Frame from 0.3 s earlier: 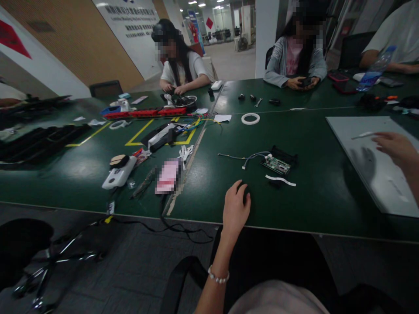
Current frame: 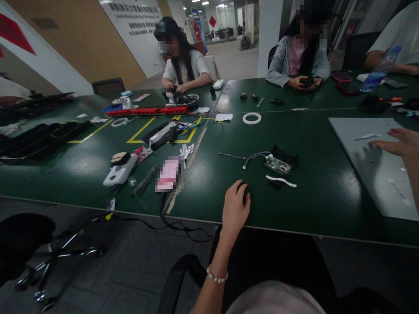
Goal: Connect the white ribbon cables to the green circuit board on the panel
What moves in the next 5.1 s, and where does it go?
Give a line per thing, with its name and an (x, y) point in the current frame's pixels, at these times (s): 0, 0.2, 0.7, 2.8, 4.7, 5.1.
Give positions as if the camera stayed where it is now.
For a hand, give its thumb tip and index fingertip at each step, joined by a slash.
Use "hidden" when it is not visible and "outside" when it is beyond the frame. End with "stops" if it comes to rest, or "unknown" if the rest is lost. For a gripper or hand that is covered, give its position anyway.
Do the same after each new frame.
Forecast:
gray metal display panel: (377, 166) (377, 166) (377, 166) (377, 166) (391, 162) (367, 156)
white ribbon cable: (367, 137) (367, 137) (374, 129) (257, 162) (260, 163) (262, 162)
white ribbon cable: (397, 188) (397, 188) hidden hidden (266, 155) (267, 156)
left hand: (246, 195)/(248, 185) (246, 195)/(248, 186) (246, 196)/(248, 186) (269, 155)/(266, 150) (277, 171)/(280, 155) (279, 173)/(281, 159)
right hand: (389, 135)/(390, 132) (382, 131)/(379, 126) (370, 127)/(370, 125) unknown

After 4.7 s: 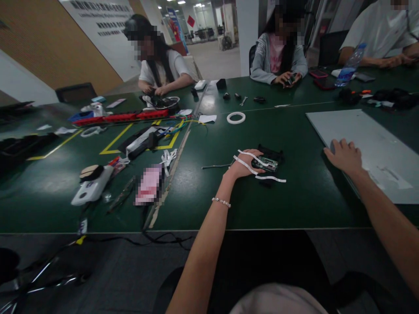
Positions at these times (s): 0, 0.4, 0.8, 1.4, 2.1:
gray metal display panel: (367, 153) (345, 149) (330, 148) (309, 148) (287, 166)
right hand: (326, 150)/(334, 145) (309, 157)/(311, 147) (301, 160)/(303, 145) (291, 166)/(288, 151) (294, 184)/(281, 178)

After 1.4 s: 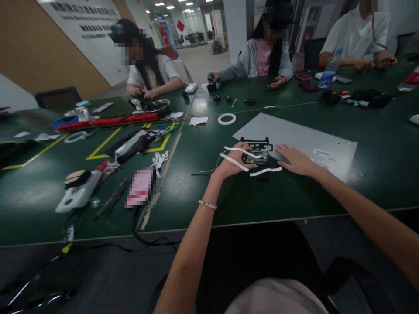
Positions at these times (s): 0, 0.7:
gray metal display panel: (295, 146) (275, 163)
right hand: (279, 163)/(276, 149) (281, 179)/(270, 174)

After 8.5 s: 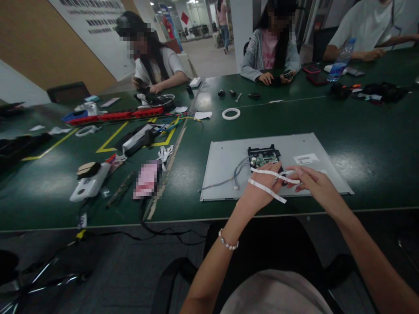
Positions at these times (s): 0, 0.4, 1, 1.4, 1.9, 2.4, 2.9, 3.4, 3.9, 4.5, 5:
white ribbon cable: (267, 190) (250, 161) (257, 156) (260, 160) (260, 159) (260, 159) (260, 158) (245, 161) (239, 158) (242, 169) (242, 168)
white ribbon cable: (276, 174) (282, 144) (274, 150) (273, 152) stops
left hand: (282, 180)/(285, 167) (262, 155)/(264, 149) (266, 149)/(269, 143) (265, 153)/(269, 148) (263, 153)/(267, 151) (263, 153)/(267, 151) (264, 151)/(270, 141) (246, 156)/(251, 147) (237, 170)/(237, 161) (239, 178)/(249, 162) (239, 172)/(243, 161)
right hand: (296, 172)/(287, 170) (300, 151)/(297, 149) (281, 152)/(279, 150) (281, 155)/(279, 153) (283, 158)/(283, 154) (285, 160)/(289, 155) (282, 159)/(279, 154) (259, 169)/(258, 169) (247, 178)/(246, 169) (250, 176)/(248, 170) (256, 172)/(248, 169)

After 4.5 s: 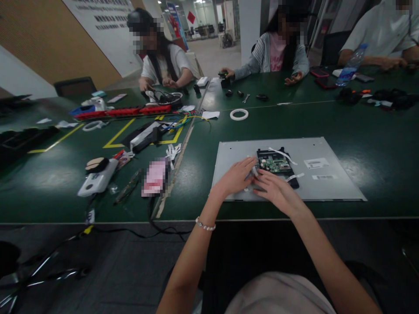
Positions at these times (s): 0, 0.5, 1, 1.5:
left hand: (250, 178)/(260, 163) (250, 172)/(253, 161) (258, 174)/(251, 155) (260, 180)/(248, 155)
right hand: (264, 176)/(260, 171) (269, 173)/(261, 169) (292, 193)/(282, 178) (311, 177)/(305, 162)

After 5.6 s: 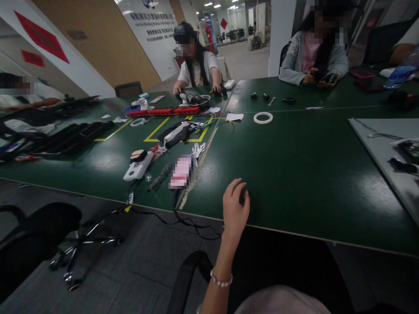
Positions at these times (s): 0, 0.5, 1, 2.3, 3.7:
smartphone with pink screen: (182, 172) (183, 168) (185, 165) (219, 175) (188, 170)
bunch of white strips: hidden hidden hidden (249, 156) (256, 163)
left hand: (243, 192)/(245, 184) (193, 172)/(174, 164) (194, 170)/(177, 159) (231, 194)/(213, 174) (197, 179)/(180, 163)

